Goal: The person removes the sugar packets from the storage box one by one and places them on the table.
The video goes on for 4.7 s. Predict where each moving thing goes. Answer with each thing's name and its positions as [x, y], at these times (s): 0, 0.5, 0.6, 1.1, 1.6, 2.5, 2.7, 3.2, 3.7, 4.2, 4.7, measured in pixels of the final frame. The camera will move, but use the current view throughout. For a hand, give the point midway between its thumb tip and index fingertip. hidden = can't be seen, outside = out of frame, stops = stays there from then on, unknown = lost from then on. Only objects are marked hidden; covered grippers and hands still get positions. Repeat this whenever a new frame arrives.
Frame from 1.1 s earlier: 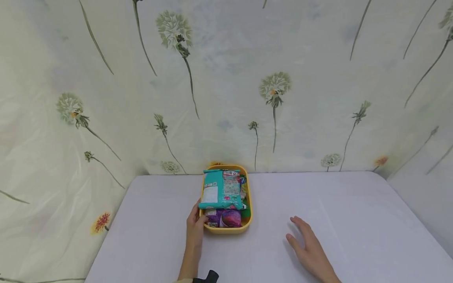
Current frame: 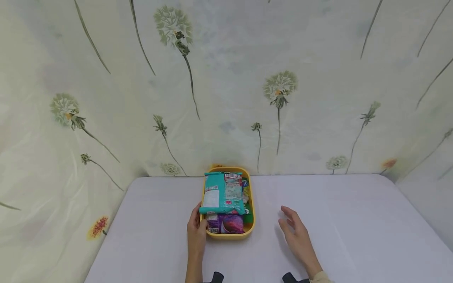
right hand: [287, 210] [283, 206] [280, 206] [274, 200] [267, 194] [253, 194] [249, 197] [248, 198] [240, 202] [242, 200] [248, 196]

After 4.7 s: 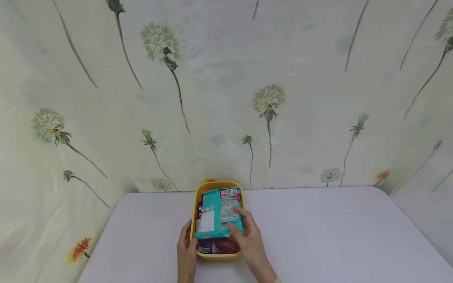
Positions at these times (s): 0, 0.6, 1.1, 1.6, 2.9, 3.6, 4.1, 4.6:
teal candy packet: [219, 213] [231, 210] [234, 209] [240, 206] [255, 202] [261, 200] [265, 201] [268, 201]
right hand: [239, 211] [252, 208] [255, 205] [262, 202] [279, 198] [285, 197] [287, 197] [290, 196]

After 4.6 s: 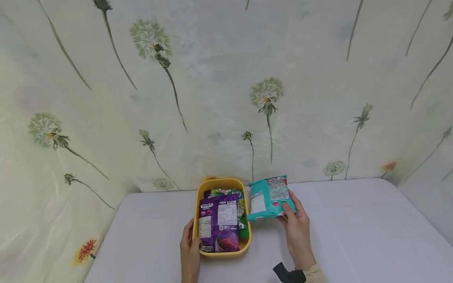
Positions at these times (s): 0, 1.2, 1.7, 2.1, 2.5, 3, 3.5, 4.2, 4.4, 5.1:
teal candy packet: [270, 198] [271, 203] [274, 205] [275, 208] stops
right hand: [293, 193] [294, 197] [298, 201] [301, 206] [301, 209] [300, 209] [302, 205] [301, 203] [301, 202] [295, 201]

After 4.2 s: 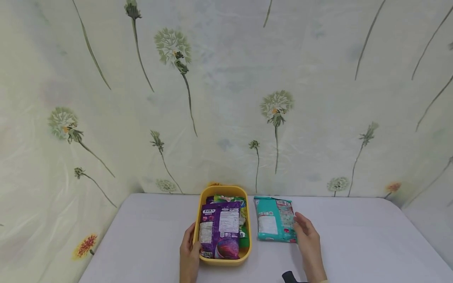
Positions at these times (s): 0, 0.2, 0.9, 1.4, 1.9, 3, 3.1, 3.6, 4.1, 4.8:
right hand: [304, 214] [303, 214] [297, 212] [295, 211] [291, 209] [255, 213] [252, 213] [248, 215] [246, 216] [236, 224]

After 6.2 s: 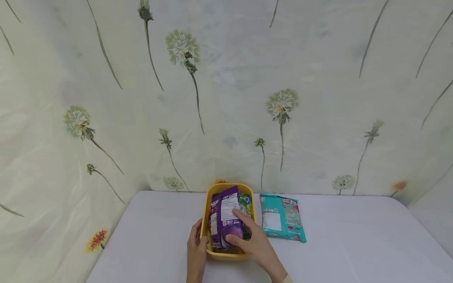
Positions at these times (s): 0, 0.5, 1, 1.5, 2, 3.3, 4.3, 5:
purple candy packet: [226, 218] [224, 221] [229, 217] [238, 211] [248, 207] [265, 200] [277, 199] [284, 198]
right hand: [238, 218] [238, 222] [246, 217] [257, 212] [269, 207] [291, 201] [304, 199] [312, 198]

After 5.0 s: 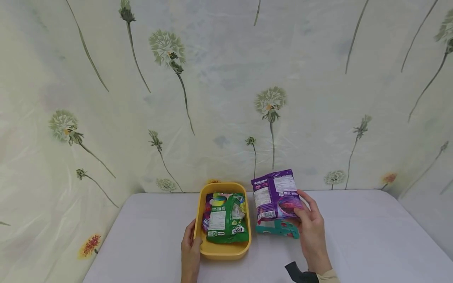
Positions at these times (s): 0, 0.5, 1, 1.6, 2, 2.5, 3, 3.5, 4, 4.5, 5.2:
purple candy packet: [277, 196] [281, 195] [286, 195] [293, 196] [296, 197] [298, 198] [302, 198] [306, 199] [309, 201] [313, 205] [311, 208]
right hand: [303, 195] [309, 194] [312, 194] [319, 195] [322, 197] [323, 196] [326, 196] [330, 197] [334, 200] [337, 203] [334, 205]

